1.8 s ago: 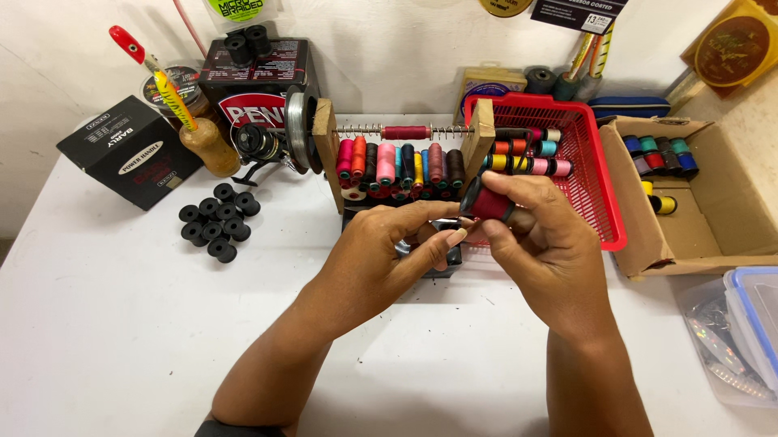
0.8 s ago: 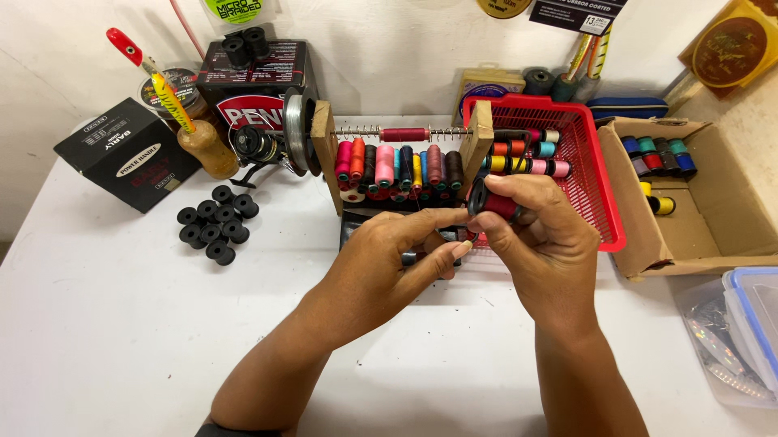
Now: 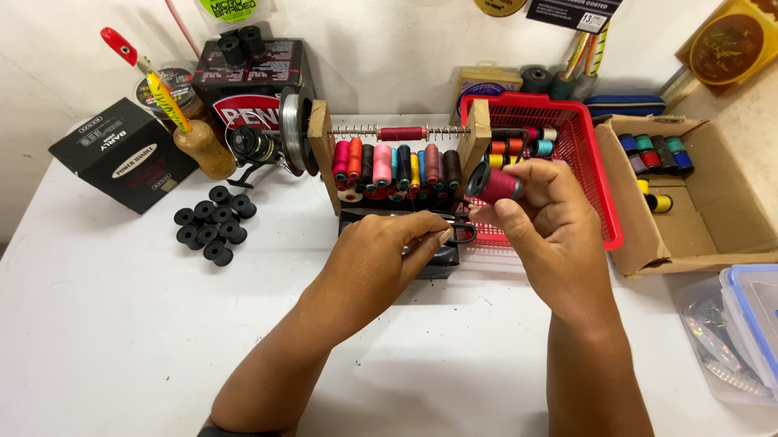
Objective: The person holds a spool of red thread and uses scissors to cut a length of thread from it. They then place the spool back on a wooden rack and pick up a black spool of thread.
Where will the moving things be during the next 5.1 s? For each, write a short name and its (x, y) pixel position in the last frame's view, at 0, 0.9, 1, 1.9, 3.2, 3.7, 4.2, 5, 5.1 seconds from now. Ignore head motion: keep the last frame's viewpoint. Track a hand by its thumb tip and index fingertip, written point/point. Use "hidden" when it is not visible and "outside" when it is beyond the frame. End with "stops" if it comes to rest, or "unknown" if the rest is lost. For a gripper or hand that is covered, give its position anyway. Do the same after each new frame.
black spool of dark red thread: (495, 183) (455, 290) (464, 257) (517, 199) (506, 197) (497, 227) (450, 267) (519, 189) (532, 185)
left hand: (441, 235)/(443, 240) (398, 188)/(402, 167) (387, 190)/(392, 180) (416, 249)/(413, 254) (416, 269)/(413, 272) (417, 236)/(416, 241) (386, 208)/(393, 201) (405, 258)/(398, 267) (413, 256)/(403, 267)
right hand: (504, 200)/(508, 177) (468, 308)/(459, 286) (473, 280)/(467, 252) (528, 220)/(536, 192) (505, 224)/(529, 191) (512, 250)/(514, 215) (456, 292)/(462, 270) (519, 212)/(543, 182) (530, 211)/(563, 181)

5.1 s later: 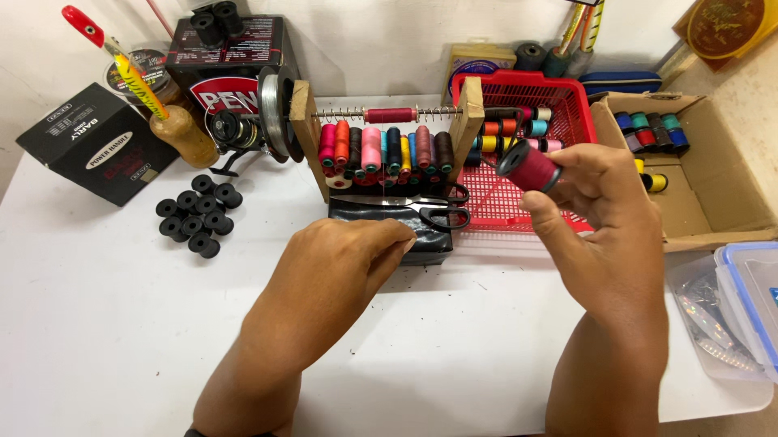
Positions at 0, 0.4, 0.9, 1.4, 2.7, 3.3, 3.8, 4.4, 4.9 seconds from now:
black spool of dark red thread: (529, 168) (530, 185) (514, 210) (452, 260) (474, 244) (490, 193) (503, 187) (473, 260) (481, 198)
left hand: (405, 245)/(394, 256) (413, 237)/(408, 242) (407, 223)/(409, 227) (382, 181)/(388, 180) (408, 213)/(409, 216) (406, 244)/(405, 243) (408, 243)/(400, 255) (407, 210)/(409, 210) (392, 224)/(393, 216)
right hand: (527, 195)/(562, 162) (539, 216)/(560, 175) (536, 237)/(538, 197) (465, 287)/(461, 254) (496, 266)/(486, 227) (493, 223)/(505, 186) (508, 214)/(531, 180) (498, 284)/(486, 242) (483, 228)/(497, 191)

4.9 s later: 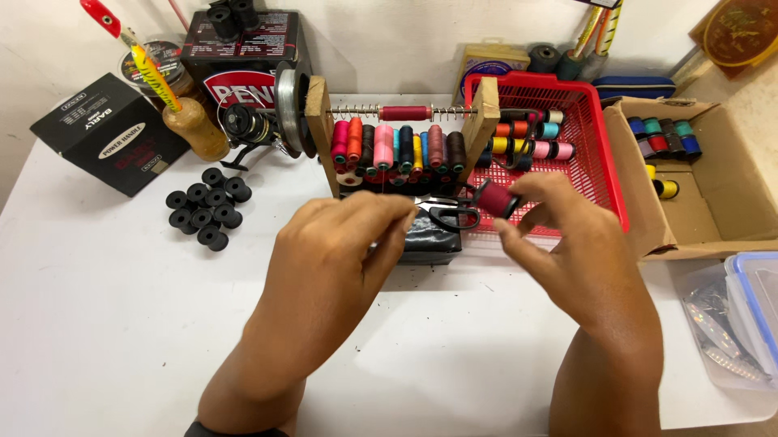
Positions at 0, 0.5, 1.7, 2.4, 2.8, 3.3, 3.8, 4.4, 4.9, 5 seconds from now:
black spool of dark red thread: (495, 199) (532, 176) (461, 260) (520, 180) (505, 207) (470, 231) (514, 178) (574, 153) (553, 186) (543, 198)
left hand: (409, 223)/(410, 214) (415, 246)/(403, 260) (409, 194)/(412, 192) (413, 237)/(399, 255) (415, 225)/(404, 241) (420, 207)/(423, 204) (429, 237)/(432, 234) (396, 223)/(383, 242) (401, 212)/(403, 215) (402, 208)/(401, 217)
right hand: (497, 230)/(512, 193) (531, 203)/(561, 173) (474, 289)/(469, 256) (520, 212)/(548, 177) (513, 240)/(533, 200) (478, 262)/(476, 225) (519, 207)/(531, 176) (565, 186)/(609, 160) (568, 210)/(585, 181) (565, 224)/(573, 189)

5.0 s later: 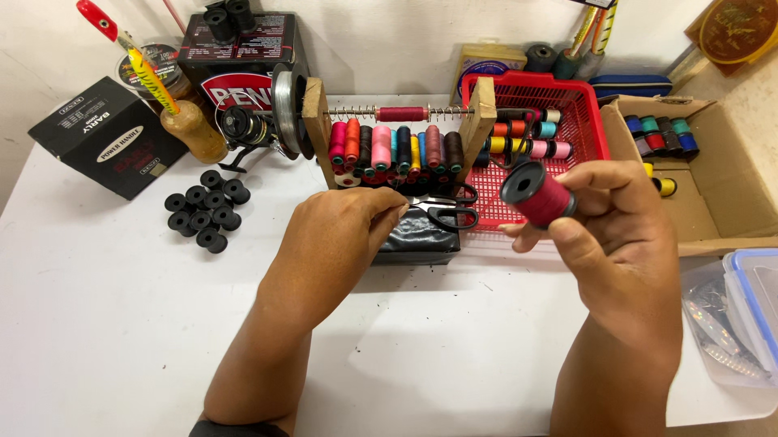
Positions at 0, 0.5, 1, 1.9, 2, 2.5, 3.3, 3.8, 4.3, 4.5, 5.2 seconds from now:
black spool of dark red thread: (539, 197) (463, 306) (490, 185) (482, 207) (473, 215) (450, 233) (490, 198) (471, 232) (461, 229) (472, 213) (547, 158)
left hand: (399, 207)/(398, 217) (401, 189)/(404, 185) (405, 236)/(406, 232) (407, 221)/(399, 231) (410, 220)/(394, 236) (408, 211)/(405, 215) (417, 229)/(398, 251) (420, 229)/(424, 226) (409, 223)/(414, 220) (414, 234)/(418, 223) (419, 249)/(415, 255)
right hand: (560, 222)/(569, 187) (487, 329)/(476, 290) (496, 215)/(506, 184) (495, 235)/(509, 199) (490, 243)/(502, 205) (458, 263)/(461, 235) (499, 226)/(518, 190) (492, 263)/(494, 215) (468, 261)/(471, 223) (476, 244)/(481, 209) (550, 189)/(582, 160)

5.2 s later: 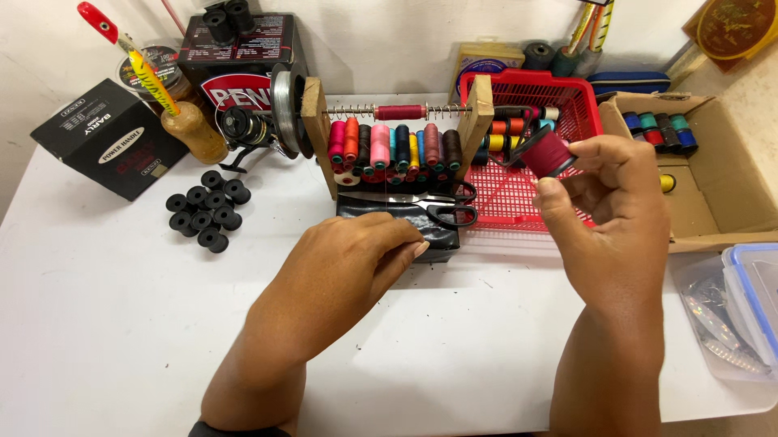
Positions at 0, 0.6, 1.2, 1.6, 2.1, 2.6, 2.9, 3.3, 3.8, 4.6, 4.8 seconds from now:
black spool of dark red thread: (543, 154) (527, 196) (451, 288) (502, 183) (514, 186) (497, 213) (482, 240) (452, 242) (492, 185) (467, 205) (451, 214)
left hand: (417, 246)/(413, 252) (410, 224)/(403, 234) (395, 201)/(398, 203) (419, 241)/(421, 238) (424, 229)/(418, 232) (429, 217)/(428, 218) (427, 211)/(428, 209) (418, 209)/(421, 210) (445, 245)/(444, 246) (421, 238)/(432, 253) (400, 233)/(421, 240)
right hand: (546, 185)/(577, 156) (548, 219)/(556, 185) (476, 311)/(463, 283) (511, 214)/(522, 180) (527, 214)/(548, 181) (520, 237)/(529, 203) (507, 262)/(501, 225) (466, 270)/(460, 241) (494, 218)/(518, 184) (459, 229)/(477, 185) (442, 233)/(461, 196)

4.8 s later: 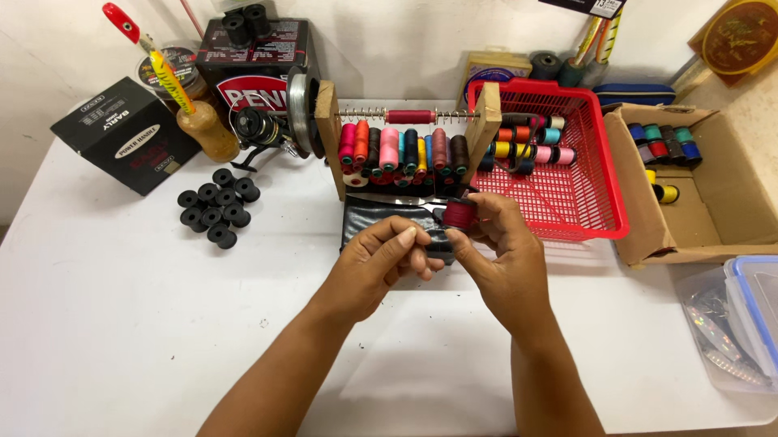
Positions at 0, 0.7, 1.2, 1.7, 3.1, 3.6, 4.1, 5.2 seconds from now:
black spool of dark red thread: (459, 215) (447, 241) (436, 247) (448, 237) (425, 260) (421, 273) (424, 288) (425, 280)
left hand: (410, 232)/(430, 239) (412, 246)/(429, 249) (410, 248)/(431, 244) (436, 288)/(448, 289) (392, 256)/(419, 230) (411, 250)/(424, 253) (404, 258)/(421, 256) (404, 166)/(419, 178)
right hand: (450, 234)/(470, 198) (436, 255)/(443, 218) (434, 266)/(432, 226) (454, 252)/(445, 222) (432, 274)/(433, 246) (431, 288)/(430, 257) (432, 301)/(432, 268) (433, 286)/(431, 262)

